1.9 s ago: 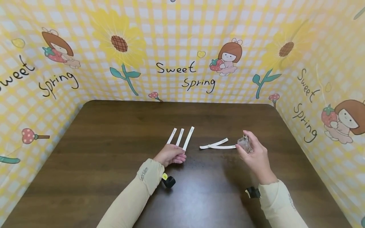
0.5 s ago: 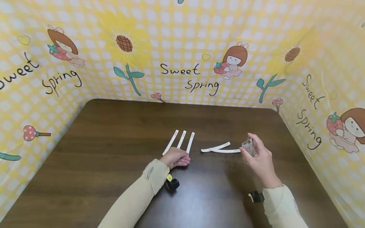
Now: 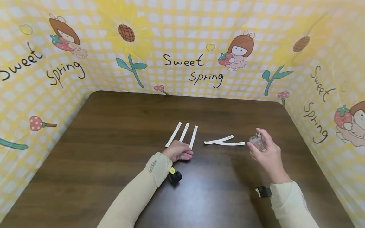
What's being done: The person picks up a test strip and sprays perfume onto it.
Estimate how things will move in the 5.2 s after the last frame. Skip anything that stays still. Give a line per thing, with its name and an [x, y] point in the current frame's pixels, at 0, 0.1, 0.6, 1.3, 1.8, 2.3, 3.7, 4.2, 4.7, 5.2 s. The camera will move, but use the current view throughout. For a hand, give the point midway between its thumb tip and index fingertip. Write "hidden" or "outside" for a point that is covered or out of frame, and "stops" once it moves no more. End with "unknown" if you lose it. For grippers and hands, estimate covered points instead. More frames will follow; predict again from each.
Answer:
clear glass perfume bottle: [256, 142] [256, 142] [251, 139] [249, 137] [250, 144] [253, 146] [246, 144] [237, 144] [229, 142] [226, 140]
white paper test strip: [220, 140] [220, 140] [220, 140] [220, 140] [220, 140] [221, 139] [211, 137] [195, 145] [191, 145] [189, 138]
left hand: [184, 148] [184, 146] [184, 141] [195, 141] [199, 145] [204, 146] [196, 148] [180, 156] [176, 157] [173, 150]
right hand: [244, 137] [245, 137] [241, 133] [239, 133] [239, 138] [242, 141] [235, 140] [226, 140] [218, 138] [215, 136]

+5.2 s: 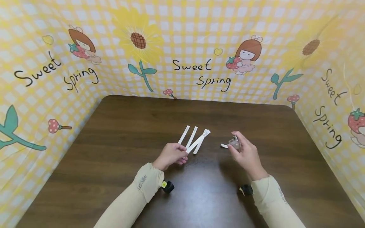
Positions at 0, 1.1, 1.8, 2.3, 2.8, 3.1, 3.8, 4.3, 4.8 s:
clear glass perfume bottle: [234, 143] [240, 141] [247, 142] [248, 144] [250, 145] [251, 146] [255, 148] [256, 147] [262, 149]
white paper test strip: [197, 141] [193, 139] [184, 130] [174, 130] [171, 131] [171, 133] stops
left hand: [182, 153] [177, 151] [170, 142] [163, 139] [161, 140] [161, 141] [161, 143] [160, 145] [168, 138]
right hand: [224, 139] [229, 137] [236, 137] [238, 138] [239, 140] [241, 141] [245, 142] [246, 142] [251, 142]

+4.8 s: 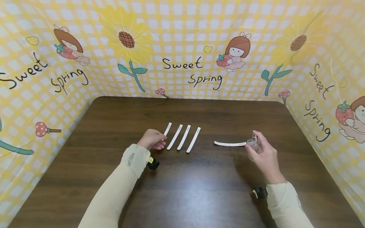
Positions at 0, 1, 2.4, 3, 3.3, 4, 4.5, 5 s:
clear glass perfume bottle: [254, 144] [281, 156] [293, 166] [286, 162] [278, 156] [262, 149] [243, 142] [232, 135]
white paper test strip: [230, 144] [230, 144] [232, 140] [231, 136] [228, 130] [215, 129] [207, 141] [196, 140]
left hand: [160, 138] [203, 141] [212, 148] [212, 144] [209, 138] [195, 137] [185, 145] [175, 145]
right hand: [243, 139] [270, 149] [282, 158] [275, 155] [267, 151] [251, 142] [230, 137] [221, 130]

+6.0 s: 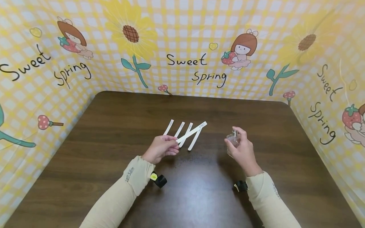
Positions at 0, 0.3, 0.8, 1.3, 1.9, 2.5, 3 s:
clear glass perfume bottle: [233, 139] [232, 140] [238, 138] [250, 140] [263, 142] [275, 150] [272, 162]
white paper test strip: [192, 132] [192, 134] [196, 129] [205, 129] [210, 129] [209, 135] [206, 137]
left hand: [172, 142] [174, 143] [180, 142] [193, 142] [199, 142] [198, 143] [196, 144]
right hand: [223, 134] [223, 134] [228, 133] [242, 133] [254, 139] [266, 148] [263, 159]

